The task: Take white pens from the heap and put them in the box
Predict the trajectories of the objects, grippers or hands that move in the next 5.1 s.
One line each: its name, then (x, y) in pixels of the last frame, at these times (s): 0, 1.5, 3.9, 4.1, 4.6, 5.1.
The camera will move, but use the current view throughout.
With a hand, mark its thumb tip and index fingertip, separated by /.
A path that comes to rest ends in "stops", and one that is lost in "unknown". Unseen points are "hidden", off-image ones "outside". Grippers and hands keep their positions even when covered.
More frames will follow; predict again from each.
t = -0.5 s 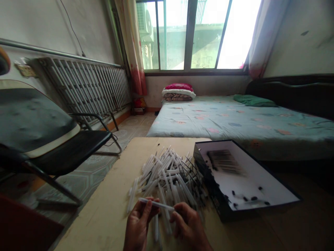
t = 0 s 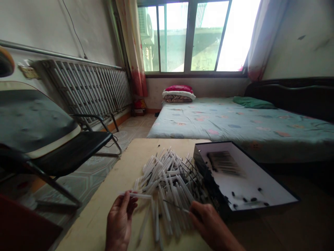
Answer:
white pen: hidden hidden hidden (136, 215) (153, 206) (155, 209)
left hand: (132, 193)/(131, 194) (155, 197)/(151, 191) unknown
right hand: (191, 211)/(193, 220) (227, 172)/(227, 169) unknown

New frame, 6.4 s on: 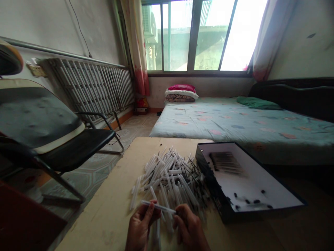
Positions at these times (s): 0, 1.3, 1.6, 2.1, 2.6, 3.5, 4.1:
white pen: (158, 207) (143, 198) (152, 205) (156, 198) hidden hidden hidden
thin black pen refill: hidden (168, 208) (172, 197) hidden hidden hidden hidden
left hand: (156, 205)/(156, 202) (139, 198)/(138, 196) (151, 199)/(150, 195) (157, 192)/(156, 193) (184, 173)/(181, 180) (156, 199)/(155, 194) (151, 204)/(149, 198)
right hand: (176, 214)/(175, 220) (182, 216)/(185, 222) (185, 209)/(187, 217) (194, 196)/(194, 200) (204, 197)/(202, 195) (229, 169)/(227, 168) (231, 168)/(232, 167)

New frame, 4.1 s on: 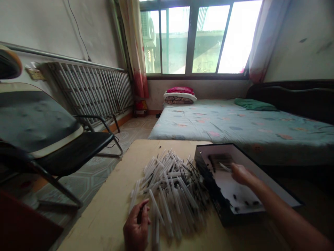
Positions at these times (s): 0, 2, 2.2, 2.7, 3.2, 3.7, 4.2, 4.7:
white pen: (226, 167) hidden (141, 210) (159, 198) (159, 206) (160, 209) stops

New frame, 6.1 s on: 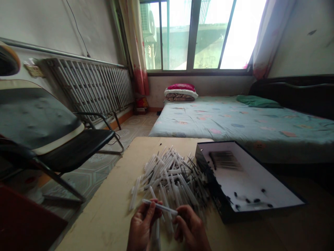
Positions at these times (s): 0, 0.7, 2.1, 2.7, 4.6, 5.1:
white pen: (160, 206) (130, 196) (195, 180) (201, 184) stops
left hand: (157, 204)/(156, 201) (128, 192)/(128, 193) (187, 169)/(186, 167) (157, 205)/(153, 197) unknown
right hand: (178, 216)/(175, 217) (186, 209)/(184, 216) (204, 199)/(200, 195) (229, 164)/(229, 164) (182, 246)/outside (203, 218)/(204, 226)

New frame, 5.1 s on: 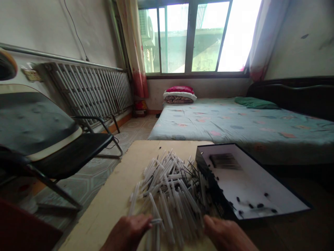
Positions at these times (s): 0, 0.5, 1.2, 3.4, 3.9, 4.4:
white pen: (149, 222) (166, 214) (163, 217) (164, 214) (163, 214) (147, 205)
left hand: (153, 224)/(154, 226) (164, 204)/(167, 203) (160, 213)/(160, 209) (162, 212)/(161, 209) (160, 211)/(160, 208) (146, 203)/(144, 200)
right hand: (206, 225)/(208, 234) (196, 183)/(195, 182) (178, 228)/(182, 239) unknown

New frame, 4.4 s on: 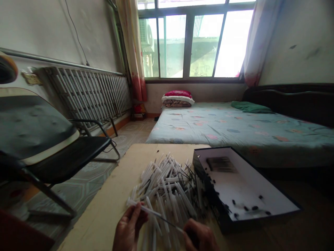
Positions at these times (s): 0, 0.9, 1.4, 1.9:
left hand: (143, 206)/(141, 204) (167, 192)/(162, 185) (165, 207)/(162, 198) (164, 213)/(163, 205)

